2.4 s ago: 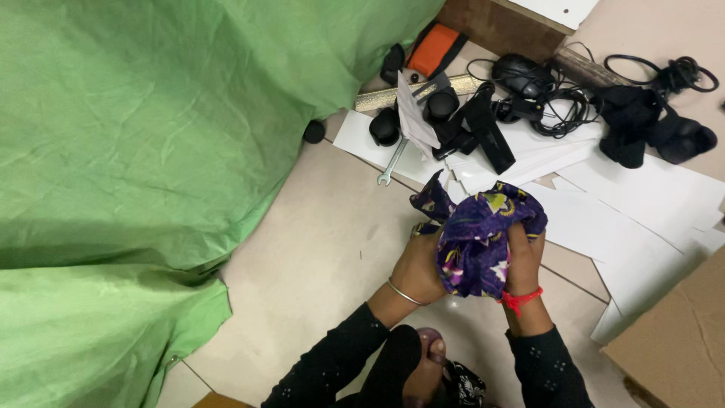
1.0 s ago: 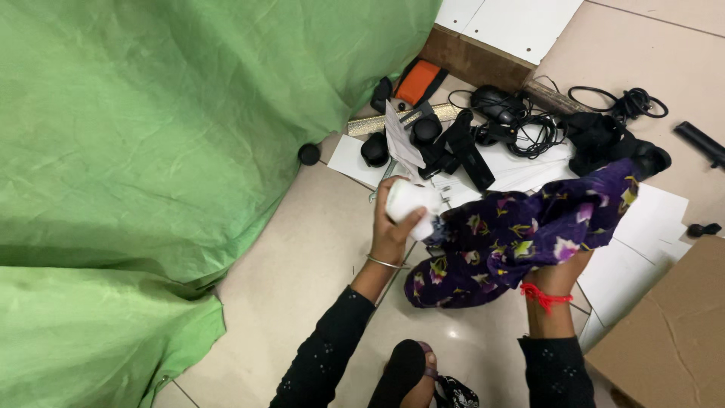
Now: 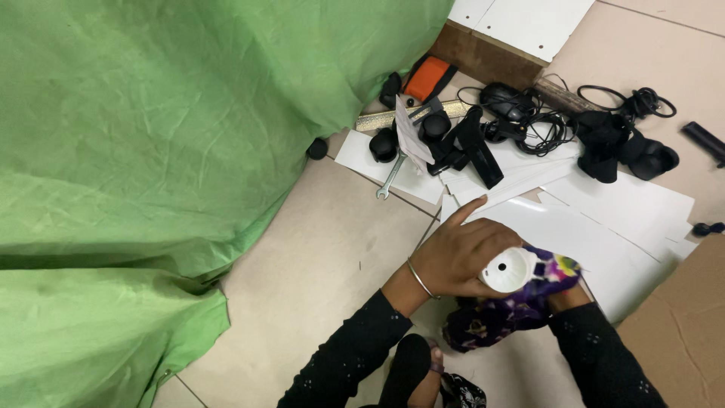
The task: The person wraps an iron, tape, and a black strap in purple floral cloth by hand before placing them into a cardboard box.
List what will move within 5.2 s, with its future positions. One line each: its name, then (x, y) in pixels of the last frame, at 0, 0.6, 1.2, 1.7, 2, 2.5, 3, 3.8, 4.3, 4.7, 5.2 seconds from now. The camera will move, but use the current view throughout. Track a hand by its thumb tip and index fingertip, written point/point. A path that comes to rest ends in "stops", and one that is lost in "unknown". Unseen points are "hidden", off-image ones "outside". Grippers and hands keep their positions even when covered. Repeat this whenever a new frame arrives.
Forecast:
purple floral cloth: (510, 300) (484, 257) (484, 257) (484, 257) (484, 257) (505, 283) (503, 290) (439, 181) outside outside outside
white and blue plastic device: (510, 267) (630, 317) outside outside outside stops
black caster wheel: (384, 144) (384, 144) (384, 144) (384, 144) (384, 144) (384, 144) (380, 138) (535, 85) outside outside outside
left hand: (513, 292)/(517, 243) (604, 338)/(639, 311) outside outside (614, 357)/(630, 303) (432, 229)/(413, 195) (400, 159)/(383, 127) (449, 209)/(446, 185) outside outside outside
right hand: (520, 294)/(475, 241) (637, 338)/(617, 243) outside outside outside (500, 264)/(502, 218) (467, 279)/(461, 256) (445, 209)/(437, 159) outside outside outside

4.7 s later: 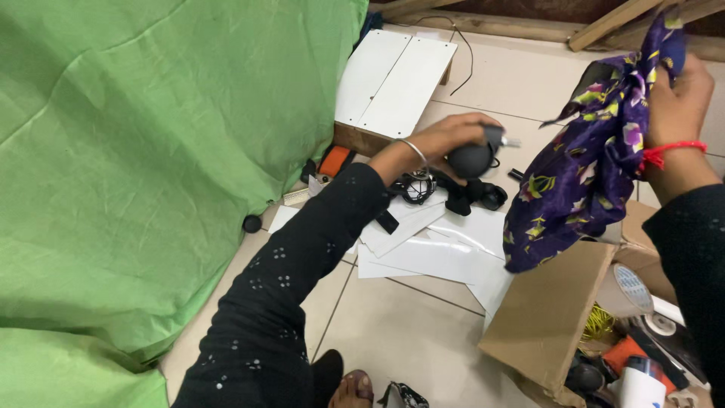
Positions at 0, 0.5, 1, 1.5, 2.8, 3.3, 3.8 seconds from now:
purple floral cloth: (589, 159) (505, 153) (508, 186) (556, 152) (503, 235) (600, 233) (716, 230)
black caster wheel: (473, 154) (482, 96) (491, 106) (498, 118) (529, 131) (624, 315) (640, 397)
left hand: (485, 139)/(499, 129) (503, 88)/(499, 87) (525, 109)/(515, 101) (501, 77)/(511, 83) (545, 98)/(535, 99) (655, 290)/(642, 299) (673, 249)/(631, 200)
right hand: (655, 72)/(650, 67) (506, 115)/(505, 96) (536, 99)/(521, 102) (585, 68)/(549, 82) (529, 144)/(524, 148) unknown

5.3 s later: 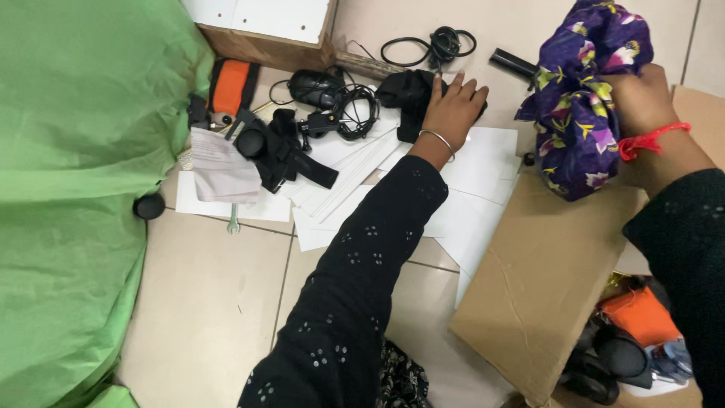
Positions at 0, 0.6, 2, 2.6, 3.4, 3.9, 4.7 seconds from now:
purple floral cloth: (581, 102) (611, 88) (492, 45) (449, 139) (574, 103) (572, 164) (583, 192)
black caster wheel: (470, 102) (500, 75) (391, 105) (412, 132) (443, 172) (479, 158) (575, 198)
left hand: (468, 108)/(484, 88) (514, 84)/(488, 54) (338, 48)/(404, 88) outside/(453, 7) (434, 124)/(471, 103) (530, 163)/(518, 78) (569, 203)/(611, 213)
right hand: (601, 77)/(600, 71) (623, 71)/(625, 55) outside (449, 149)/(439, 28) outside/(541, 8) (561, 36)/(530, 36) (563, 82)/(535, 67)

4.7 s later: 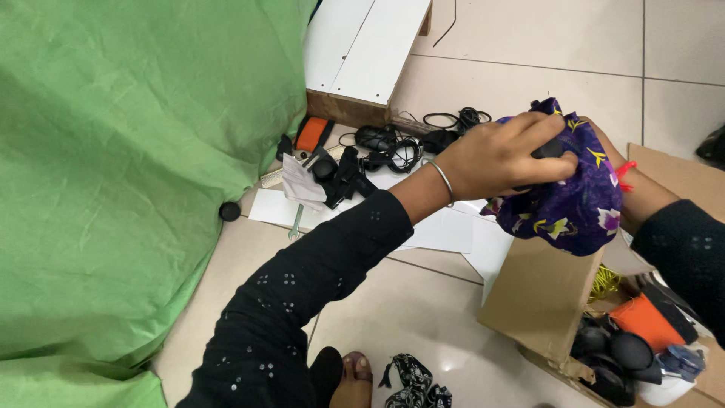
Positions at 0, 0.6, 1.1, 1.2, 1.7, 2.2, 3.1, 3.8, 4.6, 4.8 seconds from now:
purple floral cloth: (566, 193) (703, 209) (669, 223) (650, 212) (501, 186) (382, 206) (419, 192) (539, 214) (600, 165) (547, 136)
black caster wheel: (549, 147) (631, 223) (646, 323) stops
black round disc foot with metal stem: (229, 211) (229, 211) (229, 211) (229, 211) (234, 211) (240, 211) (307, 145) (382, 134) (489, 118) (503, 119)
left hand: (550, 168)/(572, 163) (631, 258)/(644, 212) (656, 316)/(685, 290) (620, 285)/(641, 264) (282, 168)/(281, 161) (244, 222)/(235, 202) (310, 152)/(315, 141) (537, 115)/(535, 128) (504, 116)/(503, 115) (499, 107)/(513, 129)
right hand: (546, 119)/(530, 113) (684, 154)/(696, 145) (640, 179)/(660, 169) (618, 172)/(635, 166) (469, 152)/(476, 149) (350, 189)/(358, 181) (393, 174)/(399, 164) (536, 162)/(521, 160) (580, 140)/(586, 130) (533, 130)/(537, 78)

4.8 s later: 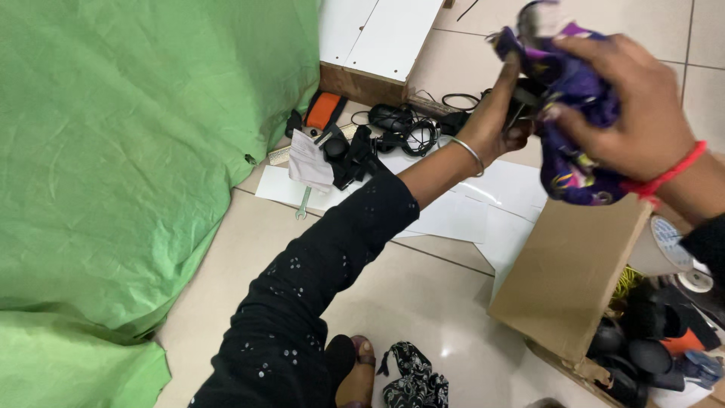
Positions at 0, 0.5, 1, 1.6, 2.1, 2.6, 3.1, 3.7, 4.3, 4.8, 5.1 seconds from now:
purple floral cloth: (572, 113) (518, 137) (578, 177) (683, 171) (675, 167) (513, 177) (456, 183) (478, 186) (513, 102) (506, 141) (530, 160)
black round disc foot with metal stem: (523, 96) hidden hidden (641, 182) hidden hidden hidden hidden hidden hidden hidden
black caster wheel: (334, 147) (334, 147) (334, 147) (334, 147) (334, 147) (334, 147) (334, 147) (342, 148) (444, 106) (469, 143) (496, 126)
left hand: (520, 83)/(533, 108) (512, 104)/(510, 108) (572, 107)/(551, 90) (639, 200)/(635, 145) (633, 312)/(676, 299) (404, 235)/(407, 227) (327, 156)/(323, 142) (336, 138)/(331, 139) (424, 81)/(458, 90) (476, 68)/(511, 96) (499, 82)/(519, 117)
right hand: (558, 106)/(567, 47) (526, 126)/(530, 76) (568, 106)/(557, 94) (693, 168)/(699, 129) (680, 140)/(693, 116) (498, 158)/(497, 131) (450, 175)/(441, 147) (468, 176)/(461, 147) (513, 64)/(523, 50) (469, 163)/(487, 66) (527, 140)/(521, 96)

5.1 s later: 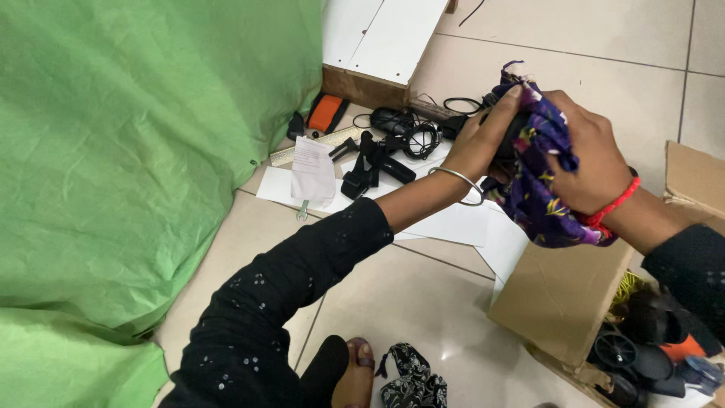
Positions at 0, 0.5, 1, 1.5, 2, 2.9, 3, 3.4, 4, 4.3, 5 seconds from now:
purple floral cloth: (540, 170) (591, 125) (527, 206) (570, 172) (581, 162) (564, 157) (570, 159) (553, 213) (561, 224) (547, 214) (619, 212)
black caster wheel: (506, 136) (490, 128) (472, 163) (522, 170) (509, 143) (512, 174) (517, 168) (529, 124) (521, 125) (510, 115) (517, 113)
left hand: (510, 93)/(528, 127) (508, 118)/(510, 120) (519, 212)/(518, 170) (526, 204)/(524, 144) (517, 123)/(519, 122) (517, 133)/(533, 150) (511, 130)/(524, 152) (505, 90)/(507, 98) (543, 143)/(512, 113) (537, 114)/(516, 122) (534, 95)/(519, 116)
right hand: (537, 150)/(531, 107) (582, 89)/(586, 76) (500, 172)/(496, 132) (554, 131)/(548, 119) (566, 119)/(567, 106) (546, 121)/(546, 104) (552, 123)/(548, 108) (559, 169)/(542, 146) (538, 180)/(524, 167) (526, 167)/(519, 162) (626, 209)/(648, 203)

